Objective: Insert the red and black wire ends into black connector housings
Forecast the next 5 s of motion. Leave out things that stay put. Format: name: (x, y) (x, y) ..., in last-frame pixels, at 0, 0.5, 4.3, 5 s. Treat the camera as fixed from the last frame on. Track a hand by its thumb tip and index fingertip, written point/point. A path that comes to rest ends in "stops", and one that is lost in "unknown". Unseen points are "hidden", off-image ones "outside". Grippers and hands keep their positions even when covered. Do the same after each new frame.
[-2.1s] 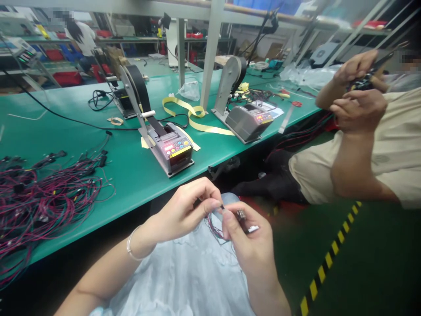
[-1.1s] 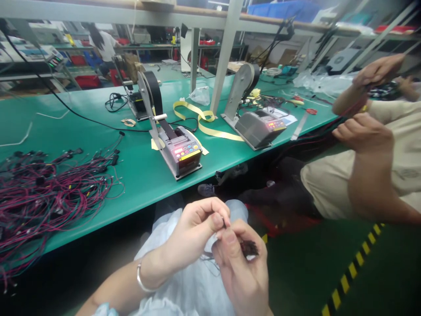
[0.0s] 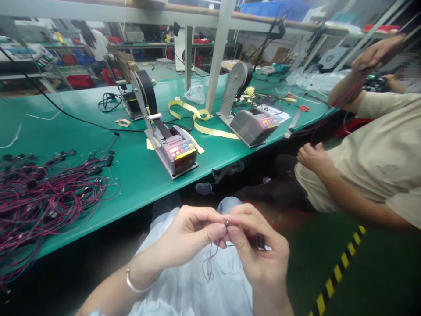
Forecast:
red and black wire harness with black connectors: (228, 239) (235, 232) stops
left hand: (230, 226)/(235, 234) (226, 227)/(233, 230) (230, 205)/(225, 220) (230, 200)/(224, 216)

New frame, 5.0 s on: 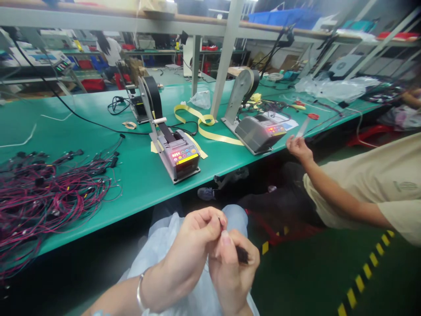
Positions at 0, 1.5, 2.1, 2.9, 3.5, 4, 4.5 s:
red and black wire harness with black connectors: (230, 248) (224, 246) (216, 249) (214, 244) (217, 236) stops
left hand: (228, 213)/(222, 228) (232, 212)/(229, 219) (233, 210)/(231, 220) (228, 206)/(226, 215) (225, 201)/(224, 212) (223, 205)/(222, 214) (222, 204)/(221, 215)
right hand: (222, 234)/(220, 261) (232, 232)/(224, 242) (237, 225)/(227, 235) (230, 219)/(221, 229) (226, 216)/(220, 225) (225, 219)/(222, 233) (221, 222)/(219, 232)

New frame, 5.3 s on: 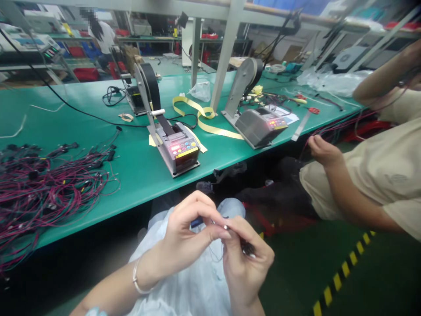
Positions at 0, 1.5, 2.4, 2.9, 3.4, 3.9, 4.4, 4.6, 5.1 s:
red and black wire harness with black connectors: (229, 241) (227, 240) (220, 235) (222, 232) (219, 234) (218, 232) (212, 235) (217, 233) (216, 233)
left hand: (228, 231)/(227, 226) (217, 231)/(216, 231) (213, 219)/(212, 226) (213, 217)/(217, 218) (203, 215)/(205, 222) (209, 210)/(211, 219) (209, 205)/(211, 211) (212, 204)/(211, 209) (214, 209)/(214, 215)
right hand: (223, 228)/(221, 224) (224, 233)/(223, 233) (216, 229)/(214, 230) (221, 225)/(218, 227) (213, 229)/(212, 230) (215, 222)/(213, 222) (224, 216)/(211, 214) (227, 211)/(219, 208) (218, 219)/(210, 215)

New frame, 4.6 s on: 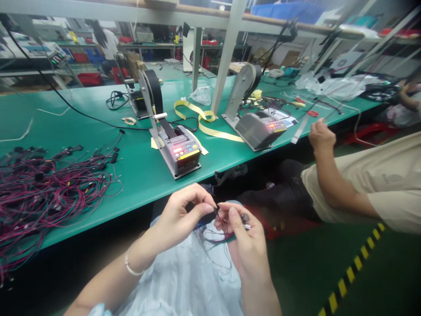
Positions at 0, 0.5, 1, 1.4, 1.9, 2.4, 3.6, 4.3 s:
left hand: (214, 204)/(213, 209) (216, 208)/(216, 214) (212, 207)/(215, 216) (218, 215)/(220, 217) (218, 205)/(214, 217) (218, 209)/(222, 219) (226, 208)/(227, 215) (222, 209)/(233, 210)
right hand: (228, 210)/(220, 208) (220, 218)/(212, 215) (219, 220)/(212, 220) (216, 220)/(211, 230) (215, 223)/(208, 235) (216, 222)/(211, 234) (221, 220)/(212, 232) (221, 216)/(211, 220)

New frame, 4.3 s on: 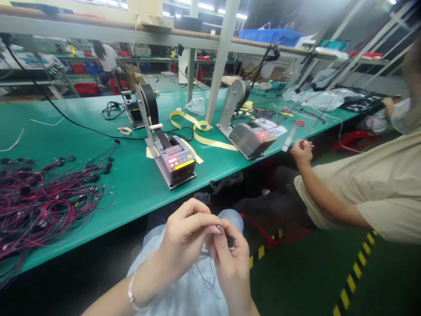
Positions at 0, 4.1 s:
red and black wire harness with black connectors: (216, 246) (209, 140)
left hand: (216, 222)/(227, 223) outside

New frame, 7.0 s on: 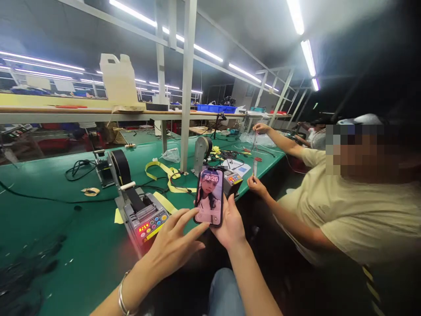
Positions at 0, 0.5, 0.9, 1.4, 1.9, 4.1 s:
smartphone: (209, 197) (215, 213) (220, 217) (219, 221) (220, 221) (225, 229)
left hand: (200, 241)/(207, 225) (207, 268)/(217, 247) (210, 256)/(218, 236) (205, 234)/(210, 215) (213, 245)/(216, 221) unknown
right hand: (230, 191)/(215, 185) (239, 208)/(220, 200) (243, 212)/(224, 204) (243, 216)/(223, 206) (242, 216)/(223, 205) (243, 224)/(228, 215)

